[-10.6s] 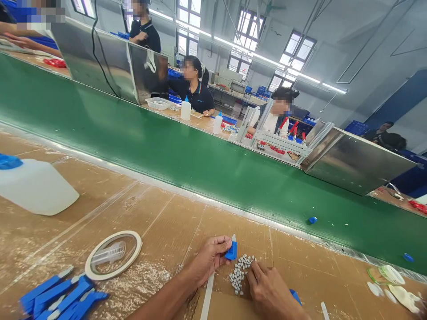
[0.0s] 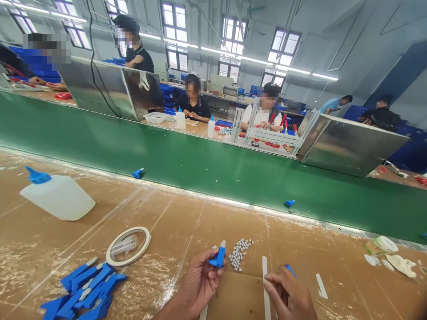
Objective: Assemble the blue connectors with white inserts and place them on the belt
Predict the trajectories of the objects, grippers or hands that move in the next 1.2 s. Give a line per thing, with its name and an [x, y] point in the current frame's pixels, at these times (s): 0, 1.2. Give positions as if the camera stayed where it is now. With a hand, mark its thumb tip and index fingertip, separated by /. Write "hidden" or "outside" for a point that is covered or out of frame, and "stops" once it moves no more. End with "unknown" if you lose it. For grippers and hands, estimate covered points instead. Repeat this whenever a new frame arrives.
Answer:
right hand: [266, 281]/[263, 283] [259, 243]/[256, 246]

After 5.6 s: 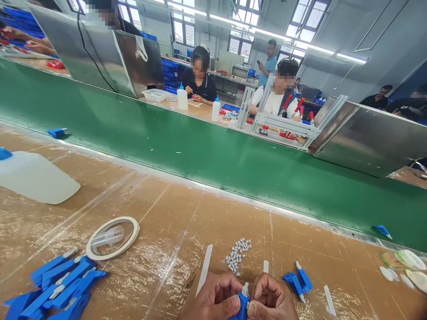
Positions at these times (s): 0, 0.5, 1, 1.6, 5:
blue connector with white tip: [242, 304] [251, 308] [219, 177] [152, 159] [152, 159]
blue connector with white tip: [304, 278] [304, 278] [304, 278] [312, 279] [245, 306]
left hand: [239, 303]/[242, 306] [239, 286]/[238, 295] [214, 172]/[211, 175] [275, 291]/[272, 285] [251, 291]/[242, 305]
right hand: [246, 309]/[254, 301] [250, 302]/[254, 291] [335, 288]/[329, 294] [309, 279]/[307, 286] unknown

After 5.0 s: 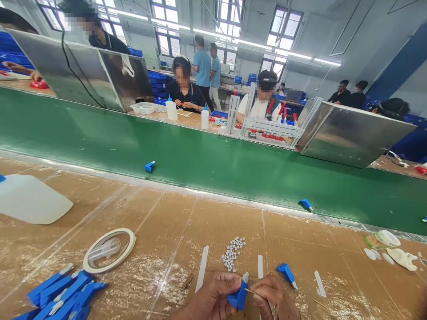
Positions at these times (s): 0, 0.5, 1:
blue connector with white tip: [240, 294] [235, 292] [219, 264]
left hand: [243, 280]/[237, 294] [240, 280]/[238, 292] [222, 255]/[224, 256]

